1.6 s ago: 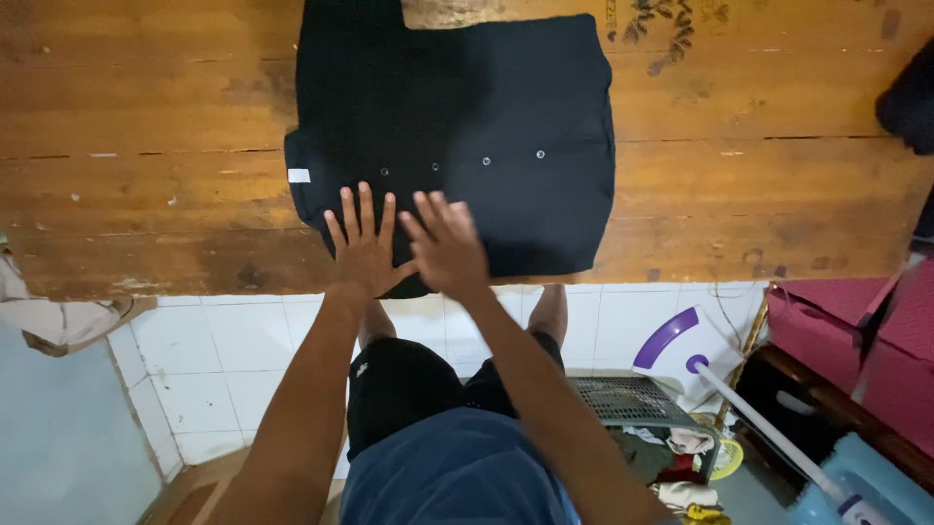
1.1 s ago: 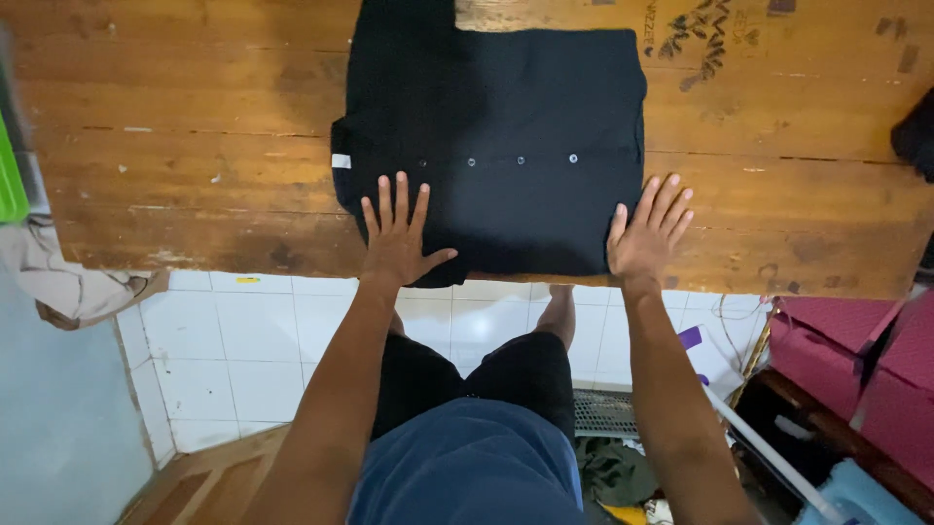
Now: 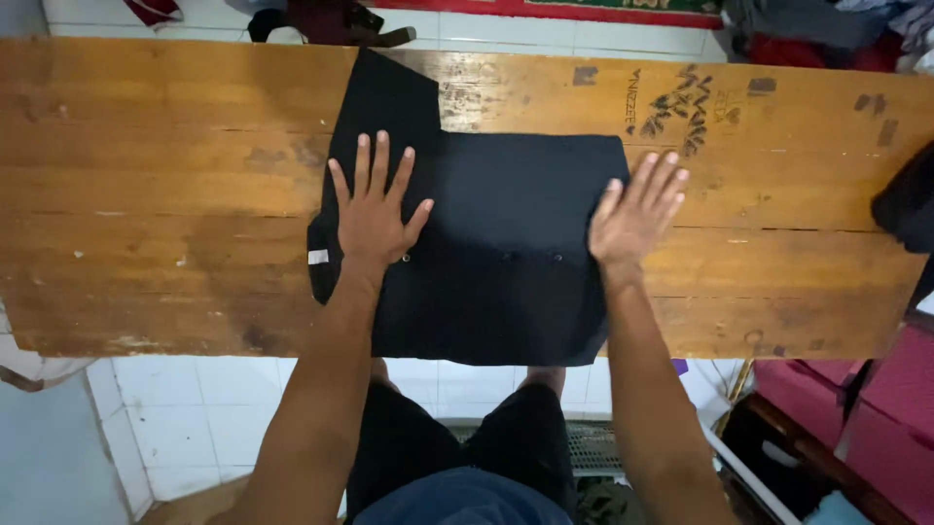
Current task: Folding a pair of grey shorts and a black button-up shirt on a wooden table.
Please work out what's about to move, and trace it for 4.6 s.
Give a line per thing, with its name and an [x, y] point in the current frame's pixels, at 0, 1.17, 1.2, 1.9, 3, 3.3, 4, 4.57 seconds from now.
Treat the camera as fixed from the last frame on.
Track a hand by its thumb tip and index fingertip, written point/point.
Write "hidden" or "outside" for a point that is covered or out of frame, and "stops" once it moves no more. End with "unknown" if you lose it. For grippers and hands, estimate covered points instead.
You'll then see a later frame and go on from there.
left hand: [429, 203]/[410, 151] [430, 213]/[408, 153] [430, 213]/[407, 152] [429, 204]/[408, 151] [438, 209]/[427, 176] [517, 286]/[524, 264] [526, 290]/[548, 252] [531, 290]/[553, 238]
right hand: [613, 186]/[652, 156] [497, 191]/[512, 150] [522, 188]/[539, 147] [533, 247]/[548, 213] [583, 266]/[585, 257] [577, 270]/[575, 257] [578, 272]/[571, 245] [572, 272]/[578, 238]

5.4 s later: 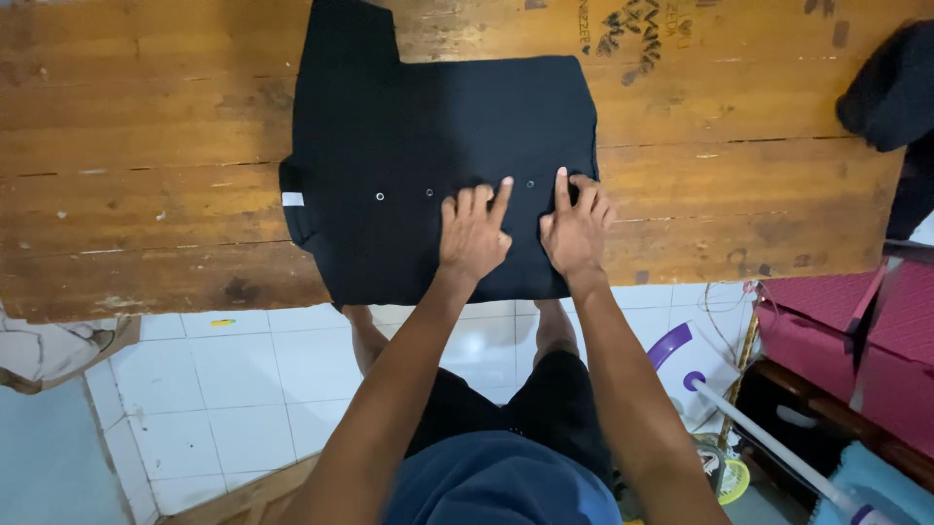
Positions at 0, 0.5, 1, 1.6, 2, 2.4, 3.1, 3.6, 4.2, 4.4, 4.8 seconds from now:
left hand: [499, 233]/[506, 183] [488, 241]/[474, 189] [488, 232]/[472, 187] [437, 236]/[393, 188] [348, 238]/[328, 216] [330, 211]/[315, 193] [333, 212]/[333, 202] [424, 241]/[402, 199] [388, 283]/[340, 258] [367, 295]/[303, 294] [353, 296]/[361, 315]
right hand: [551, 215]/[561, 173] [551, 219]/[564, 175] [491, 223]/[490, 184] [486, 230]/[494, 185] [482, 236]/[494, 194] [484, 233]/[499, 189] [484, 236]/[499, 193] [460, 248]/[460, 210] [576, 274]/[591, 230] [563, 304]/[564, 262] [579, 303]/[563, 284]

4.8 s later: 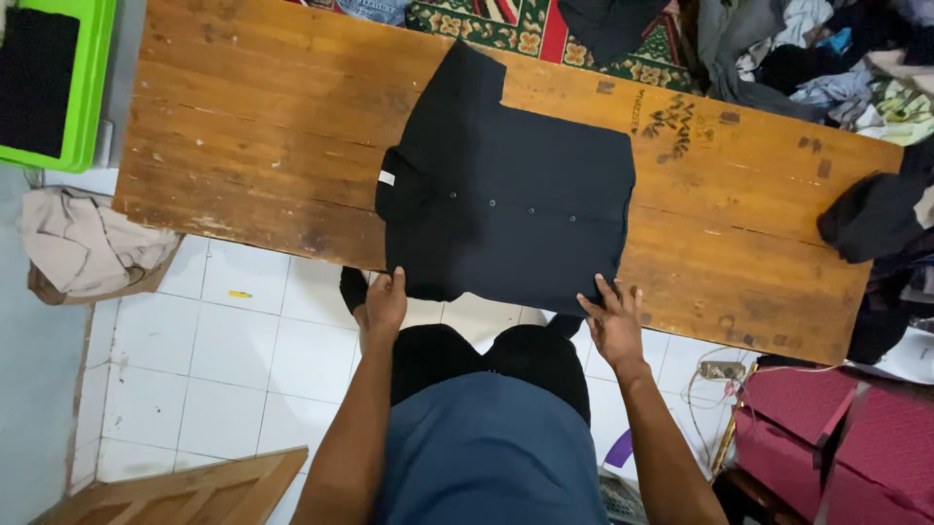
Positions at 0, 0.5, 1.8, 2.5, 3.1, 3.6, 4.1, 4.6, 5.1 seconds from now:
black button-up shirt: [505, 195] [499, 189] [511, 187] [499, 205] [518, 119] [549, 129] [511, 219] [510, 197] [508, 191]
left hand: [400, 269]/[398, 291] [413, 233]/[405, 226] [430, 187]/[426, 172] [408, 135]/[400, 119] [398, 68]/[397, 46] [399, 190]/[406, 183] [405, 294]/[401, 286] [426, 224]/[418, 201] [431, 224]/[430, 182]
right hand: [589, 319]/[579, 298] [592, 311]/[580, 290] [456, 208]/[451, 183] [602, 160]/[603, 122] [687, 118]/[699, 104] [644, 246]/[644, 235] [598, 336]/[597, 337] [605, 253]/[610, 238] [602, 250]/[613, 229]

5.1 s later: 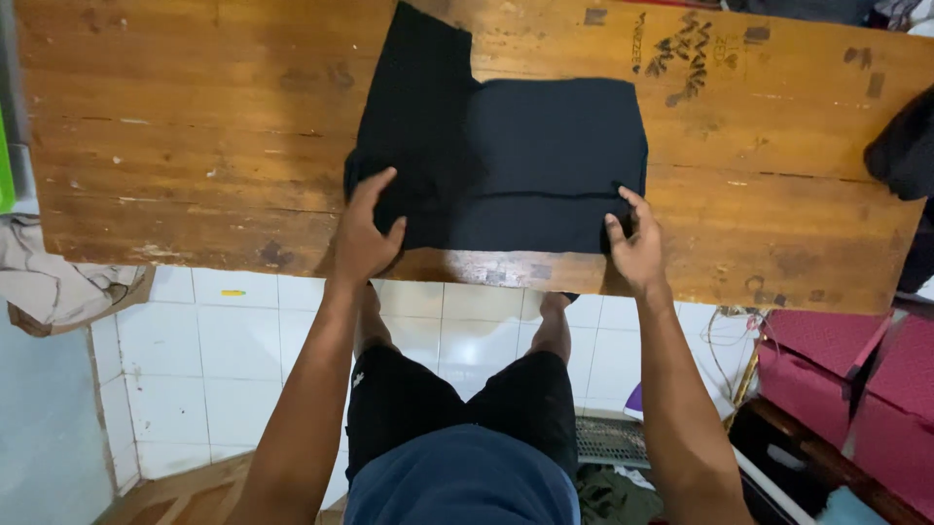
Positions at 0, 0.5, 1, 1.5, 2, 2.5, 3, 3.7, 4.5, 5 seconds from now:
left hand: [401, 218]/[391, 170] [399, 185]/[381, 162] [392, 186]/[383, 184] [461, 237]/[447, 196] [478, 244]/[443, 193] [404, 229]/[384, 192] [466, 246]/[454, 207] [413, 144]/[383, 103] [397, 188]/[381, 171] [432, 211]/[408, 165]
right hand: [609, 218]/[620, 191] [610, 220]/[613, 219] [617, 214]/[631, 193] [474, 238]/[475, 208] [606, 223]/[637, 193] [597, 230]/[619, 196] [484, 246]/[487, 210] [464, 163]/[489, 139] [469, 222]/[455, 210] [472, 216]/[497, 175]

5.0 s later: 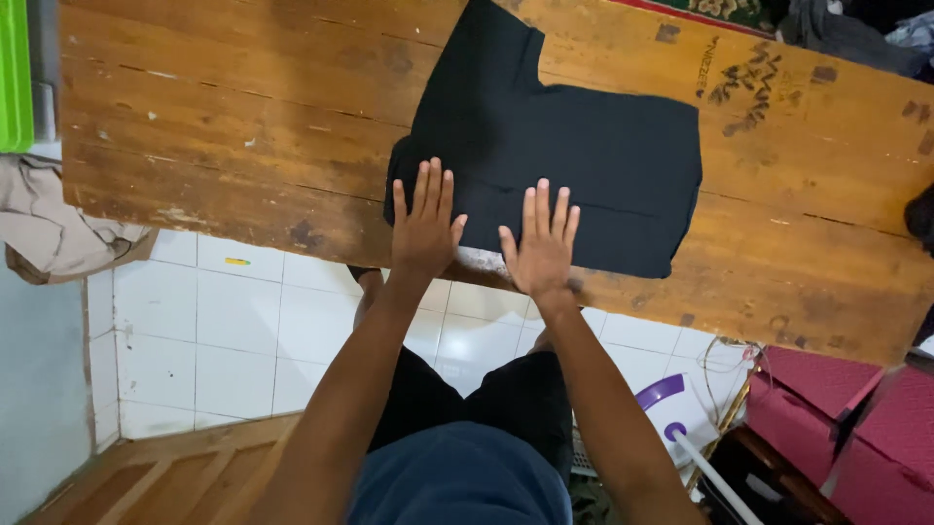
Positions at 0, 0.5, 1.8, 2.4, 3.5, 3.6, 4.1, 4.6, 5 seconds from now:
black button-up shirt: [540, 163] [541, 168] [544, 167] [544, 176] [538, 216] [534, 223] [531, 222] [532, 215] [533, 212]
left hand: [464, 219]/[447, 171] [502, 238]/[493, 190] [528, 251]/[504, 195] [460, 94]/[433, 44] [418, 225]/[417, 218] [399, 230]/[412, 229] [422, 230]/[411, 223] [414, 145]/[390, 148] [405, 145]/[388, 151]
right hand: [504, 228]/[534, 190] [558, 244]/[576, 207] [606, 252]/[640, 223] [659, 140]/[683, 98] [646, 262]/[646, 258] [642, 269]/[640, 262] [635, 269]/[635, 258] [686, 185]/[707, 190] [672, 191]/[697, 190]

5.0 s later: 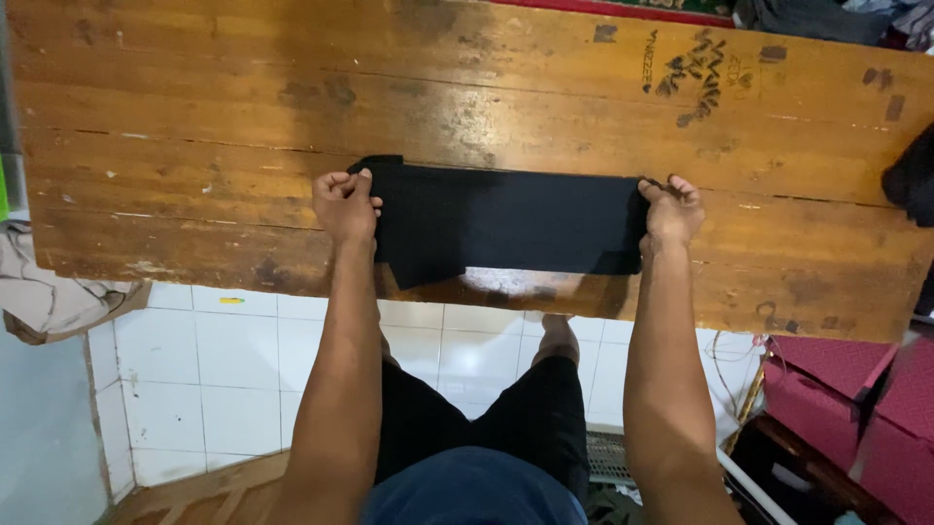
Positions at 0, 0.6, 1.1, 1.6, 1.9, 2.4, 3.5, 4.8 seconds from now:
black button-up shirt: [504, 220] [505, 221] [505, 217] [497, 213] [497, 217] [502, 167] [508, 168] [498, 173]
left hand: [365, 169]/[350, 176] [476, 212]/[457, 169] [393, 193]/[369, 156] [405, 286]/[389, 275] [413, 249]/[410, 262] [405, 212]/[399, 173] [392, 206]/[376, 204] [494, 245]/[457, 202]
right hand: [644, 184]/[671, 180] [488, 220]/[498, 182] [598, 223]/[631, 187] [560, 249]/[568, 223] [570, 232]/[578, 222] [590, 227]/[590, 198] [626, 219]/[636, 214] [589, 238]/[611, 202]

